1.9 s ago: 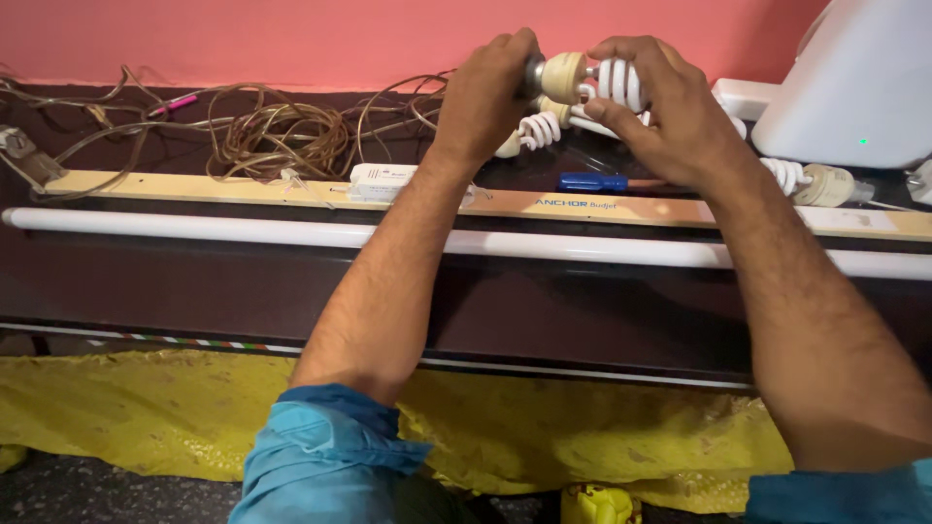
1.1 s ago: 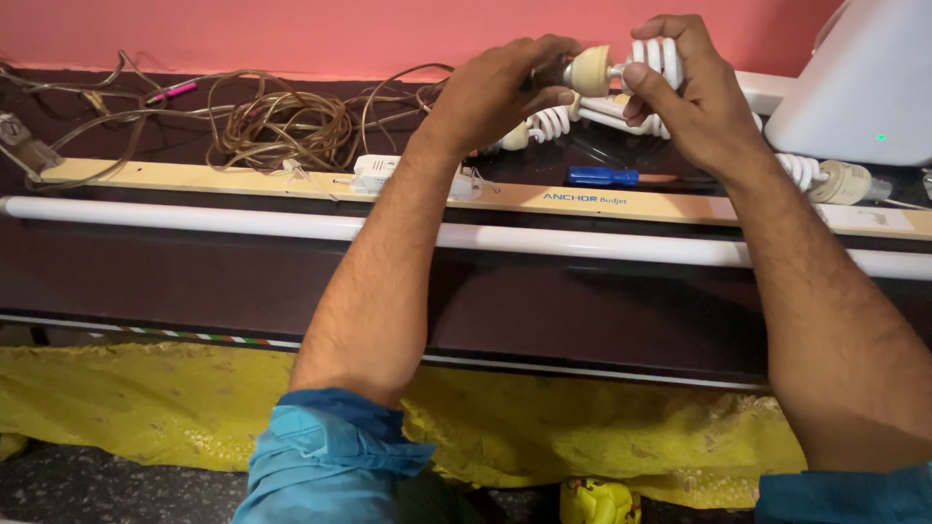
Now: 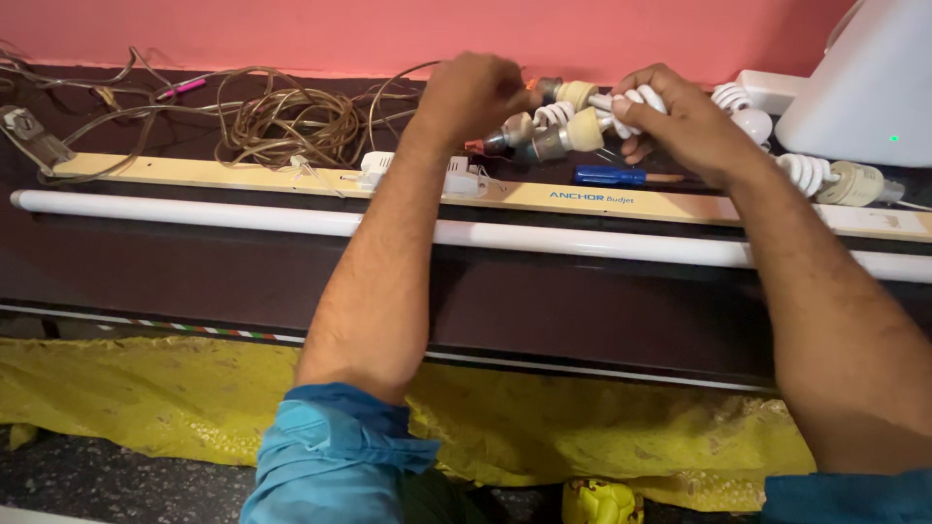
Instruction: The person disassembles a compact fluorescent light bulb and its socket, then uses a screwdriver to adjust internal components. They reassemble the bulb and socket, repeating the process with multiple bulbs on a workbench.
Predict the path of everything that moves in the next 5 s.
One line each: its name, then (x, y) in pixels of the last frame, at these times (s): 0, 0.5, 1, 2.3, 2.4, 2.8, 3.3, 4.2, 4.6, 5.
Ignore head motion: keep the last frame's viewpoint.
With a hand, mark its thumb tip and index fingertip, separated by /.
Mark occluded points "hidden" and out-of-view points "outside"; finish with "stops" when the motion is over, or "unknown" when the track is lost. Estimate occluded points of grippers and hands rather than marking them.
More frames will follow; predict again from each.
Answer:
spiral CFL bulb with teal-ended socket: (597, 127) (586, 130) (575, 136) (551, 141) (548, 140) (527, 127) (520, 123) (533, 135) (531, 140) (551, 134)
spiral CFL bulb with orange-ended socket: (534, 122) (534, 119) (497, 112) (449, 118) stops
left hand: (531, 94)/(516, 94) (503, 149)/(503, 117) (461, 136)/(467, 112) (530, 156)/(526, 121) (525, 151)/(524, 123) (498, 130)/(498, 118) (491, 114)/(495, 114) (509, 145)/(516, 121) (522, 169)/(522, 127) (560, 90)/(542, 60)
right hand: (618, 105)/(613, 98) (600, 130)/(607, 104) (585, 155)/(594, 107) (576, 151)/(579, 110) (578, 150)/(579, 111) (638, 100)/(649, 53) (666, 103)/(680, 68) (639, 151)/(646, 111) (659, 130)/(669, 88) (712, 83)/(719, 48)

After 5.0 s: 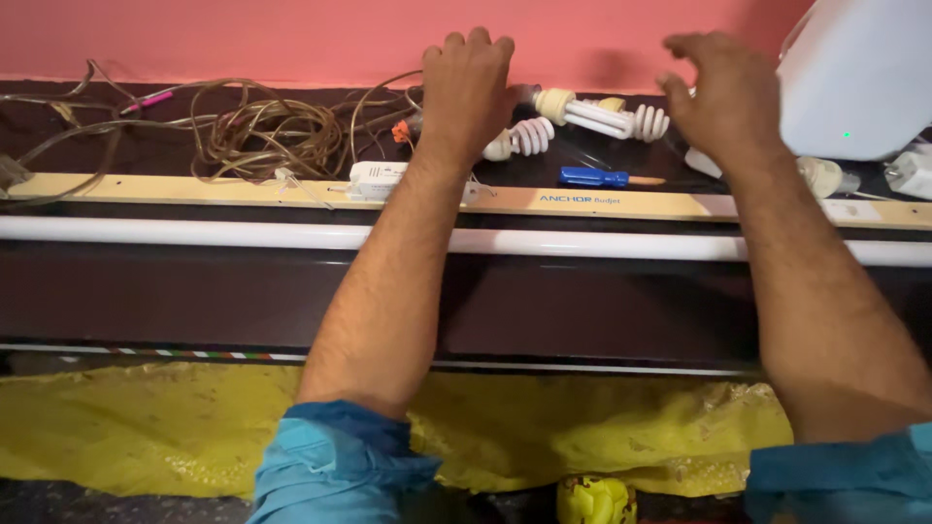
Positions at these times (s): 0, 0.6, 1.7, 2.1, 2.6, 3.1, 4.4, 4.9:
spiral CFL bulb with yellowed base: (631, 118) (641, 109) (667, 103) (663, 104) (657, 104) stops
U-tube CFL bulb: (582, 114) (582, 114) (582, 114) (601, 97) (600, 116) (610, 118) hidden (640, 42)
gray bulb socket with orange cap: (524, 96) (524, 96) (524, 96) (524, 96) (535, 100) (548, 101) outside (524, 61)
left hand: (522, 91)/(502, 61) (522, 88)/(512, 66) (512, 115)/(497, 94) (499, 107)/(480, 82) (500, 118)/(474, 95) (494, 113)/(475, 97) (470, 22)/outside (510, 70)/(511, 50)
right hand: (667, 82)/(672, 48) (646, 139)/(648, 94) (656, 107)/(680, 87) (606, 109)/(618, 82) (623, 147)/(615, 117) (594, 157)/(614, 108) (612, 76)/(631, 43) (604, 117)/(601, 49)

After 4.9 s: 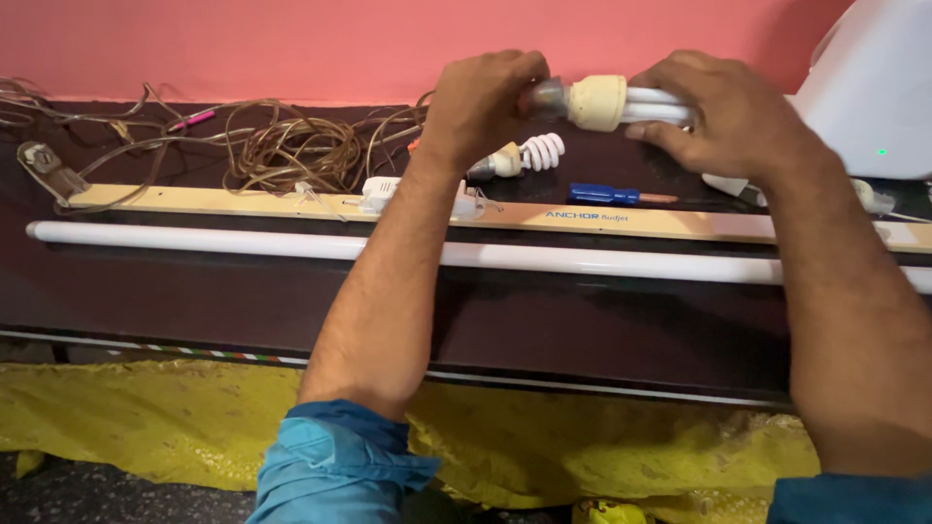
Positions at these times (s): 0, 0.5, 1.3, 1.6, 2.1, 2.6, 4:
U-tube CFL bulb: (629, 103) (635, 92) (670, 47) (675, 58) (677, 57) (688, 49) (742, 43)
gray bulb socket with orange cap: (545, 99) (558, 98) (570, 100) (574, 105) (579, 107) (575, 103) (558, 99)
left hand: (538, 96)/(540, 77) (557, 108)/(544, 89) (583, 117)/(566, 100) (593, 122)/(570, 107) (581, 127)/(570, 116) (597, 124)/(584, 110) (591, 114)/(589, 79)
right hand: (630, 140)/(627, 76) (649, 108)/(667, 76) (622, 73)/(611, 83) (630, 61)/(608, 100) (628, 62)/(614, 102) (627, 64)/(619, 90) (680, 58)/(660, 88)

